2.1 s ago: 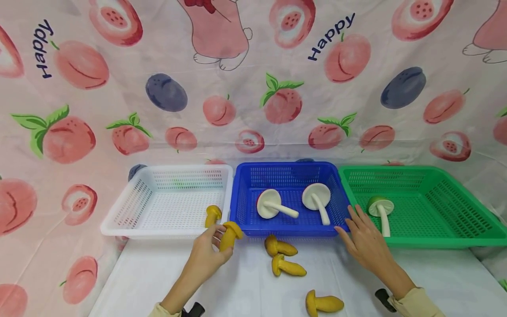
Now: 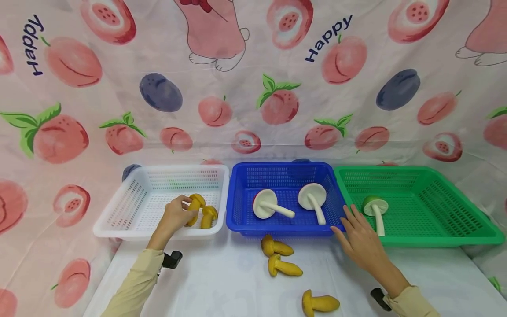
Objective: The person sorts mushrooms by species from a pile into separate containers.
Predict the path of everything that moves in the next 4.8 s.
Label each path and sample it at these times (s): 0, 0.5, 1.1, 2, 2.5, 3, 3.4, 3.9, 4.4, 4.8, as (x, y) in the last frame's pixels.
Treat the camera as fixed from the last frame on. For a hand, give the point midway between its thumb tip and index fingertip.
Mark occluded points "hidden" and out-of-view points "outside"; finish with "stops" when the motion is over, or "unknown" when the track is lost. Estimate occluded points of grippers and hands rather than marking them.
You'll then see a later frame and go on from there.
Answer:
left hand: (196, 207) (194, 212) (194, 217) (197, 204) (211, 213) (232, 230) (250, 247) (269, 265) (288, 281) (308, 298)

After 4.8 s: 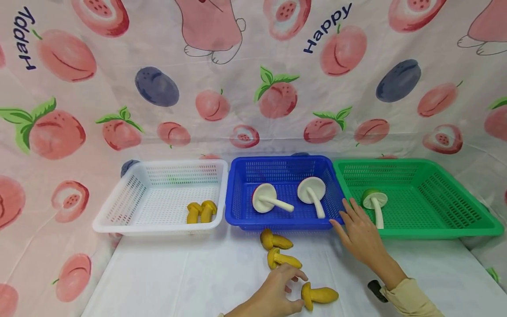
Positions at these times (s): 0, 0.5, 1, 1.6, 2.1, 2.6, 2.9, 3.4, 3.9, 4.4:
yellow mushroom: (318, 295) (320, 298) (314, 295) (287, 273) (270, 257) (247, 234) (236, 224) (219, 209) (205, 200) (190, 197)
left hand: (307, 292) (319, 301) (310, 298) (285, 276) (267, 261) (245, 239) (235, 230) (219, 215) (206, 207) (192, 202)

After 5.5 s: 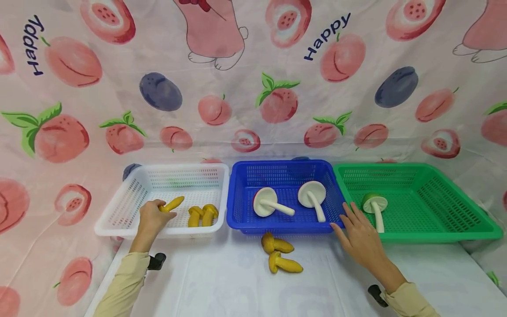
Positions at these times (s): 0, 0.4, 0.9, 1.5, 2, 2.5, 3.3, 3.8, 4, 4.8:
yellow mushroom: (172, 204) (172, 210) (172, 221) stops
left hand: (172, 209) (171, 215) (179, 207) (201, 207) (221, 219) (236, 232) (258, 250) (269, 257) (273, 260) (283, 265)

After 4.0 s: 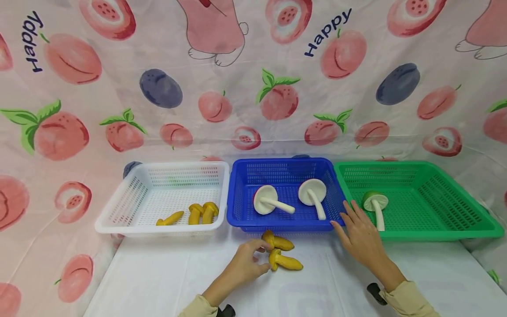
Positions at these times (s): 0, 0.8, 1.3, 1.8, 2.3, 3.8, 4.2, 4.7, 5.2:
yellow mushroom: (285, 262) (288, 264) (292, 272) (296, 278) (280, 264) (214, 208) (200, 199) (190, 194) (184, 195)
left hand: (273, 257) (283, 263) (287, 270) (289, 276) (275, 263) (209, 211) (197, 202) (189, 197) (183, 198)

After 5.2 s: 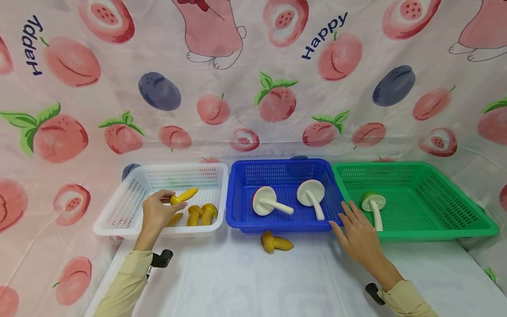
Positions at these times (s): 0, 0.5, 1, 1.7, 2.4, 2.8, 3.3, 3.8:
yellow mushroom: (183, 196) (180, 203) (182, 209) (181, 211) stops
left hand: (182, 199) (181, 205) (181, 214) (201, 201) (219, 210) (233, 222) (245, 235) (262, 242)

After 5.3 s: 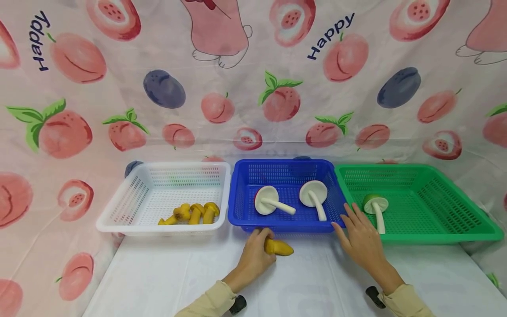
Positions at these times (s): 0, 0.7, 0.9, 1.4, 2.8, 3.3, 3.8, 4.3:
yellow mushroom with brownish cap: (277, 247) (265, 255) (259, 251) (240, 233) (202, 201) (203, 191) (206, 189) hidden
left hand: (274, 248) (262, 253) (255, 248) (236, 230) (197, 197) (197, 189) (201, 188) unknown

